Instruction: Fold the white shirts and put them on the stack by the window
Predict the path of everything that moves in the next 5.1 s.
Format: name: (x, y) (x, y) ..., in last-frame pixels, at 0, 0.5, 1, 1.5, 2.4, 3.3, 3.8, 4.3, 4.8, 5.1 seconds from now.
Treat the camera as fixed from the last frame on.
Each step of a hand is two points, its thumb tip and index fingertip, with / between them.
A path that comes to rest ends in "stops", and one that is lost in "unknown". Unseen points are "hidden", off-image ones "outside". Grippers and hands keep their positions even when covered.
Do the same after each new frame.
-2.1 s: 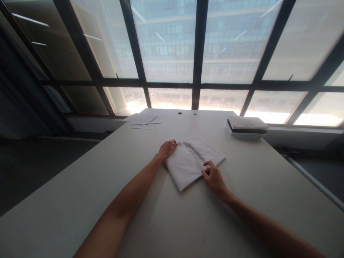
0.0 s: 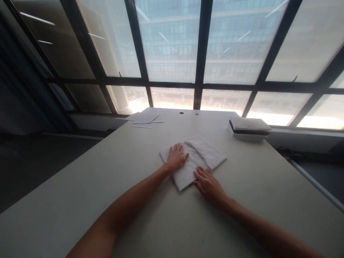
white shirt: (192, 161) (192, 161) (194, 168) (193, 168) (191, 165) (174, 171) (172, 168) (175, 169) (185, 168) (188, 167)
left hand: (189, 154)/(184, 146) (196, 168)/(191, 155) (185, 178)/(191, 166) (188, 161)/(190, 155) (187, 156)/(187, 150) unknown
right hand: (195, 180)/(193, 172) (227, 153)/(226, 149) (218, 165)/(218, 166) (215, 161)/(213, 162) (215, 160)/(208, 154) (167, 164)/(169, 159) (187, 188)/(176, 172) (198, 185)/(185, 167) (206, 170)/(195, 164) (208, 167)/(201, 162)

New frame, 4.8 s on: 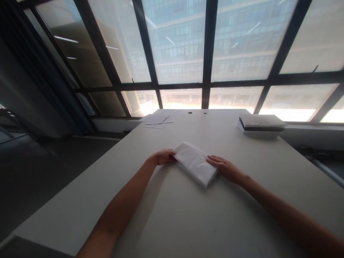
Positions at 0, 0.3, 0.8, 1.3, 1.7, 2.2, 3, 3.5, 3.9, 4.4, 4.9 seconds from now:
white shirt: (196, 163) (199, 163) (201, 161) (200, 160) (200, 160) (198, 159) (202, 156) (204, 158) (207, 156) (210, 156) (211, 150)
left hand: (178, 152)/(178, 152) (184, 142)/(184, 144) (191, 145)/(190, 139) (202, 158)/(204, 148) (191, 147)/(191, 143) (179, 145)/(181, 143) (182, 154)/(182, 149) (184, 156)/(182, 151) (187, 155)/(187, 149) (187, 155)/(187, 155) (192, 156)/(192, 157)
right hand: (216, 166)/(205, 160) (218, 163)/(211, 158) (223, 162)/(213, 157) (197, 152)/(203, 146) (217, 158)/(224, 153) (220, 158)/(221, 151) (225, 161)/(224, 154) (225, 162)/(226, 156) (223, 160)/(224, 153) (227, 160)/(227, 153) (229, 152)/(233, 144)

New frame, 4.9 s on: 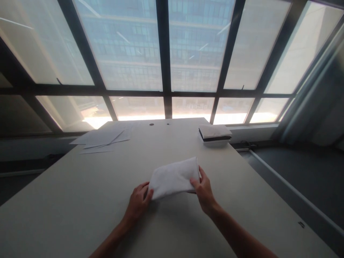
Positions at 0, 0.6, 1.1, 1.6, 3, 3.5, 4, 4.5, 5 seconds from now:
white shirt: (174, 178) (213, 157) (219, 134) (215, 127) stops
left hand: (152, 189)/(154, 187) (195, 174)/(199, 174) (206, 138)/(203, 137) (204, 130)/(201, 128) (172, 172)/(171, 164) (172, 172)/(172, 165) (173, 174)/(173, 166) (188, 171)/(184, 161) (202, 150)/(196, 139)
right hand: (191, 179)/(194, 165) (228, 152)/(225, 139) (232, 134)/(230, 130) (225, 127)/(226, 126) (188, 170)/(189, 163) (190, 171)/(189, 163) (191, 171)/(189, 164) (204, 168)/(205, 160) (228, 146)/(236, 142)

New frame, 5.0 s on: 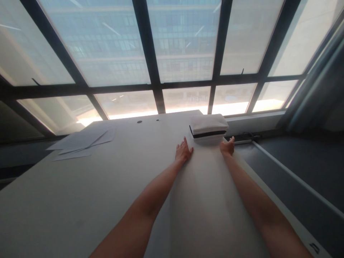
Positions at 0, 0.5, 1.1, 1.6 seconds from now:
white shirt: (209, 123) (209, 122) (201, 134) (143, 171)
stack of folded shirts: (209, 133) (209, 134) (202, 148) (149, 191)
left hand: (192, 148)/(185, 136) (196, 140)/(194, 131) (188, 154)/(186, 145) (122, 213)/(126, 189)
right hand: (223, 142)/(233, 136) (221, 134)/(221, 130) (214, 151)/(217, 146) (169, 193)/(170, 180)

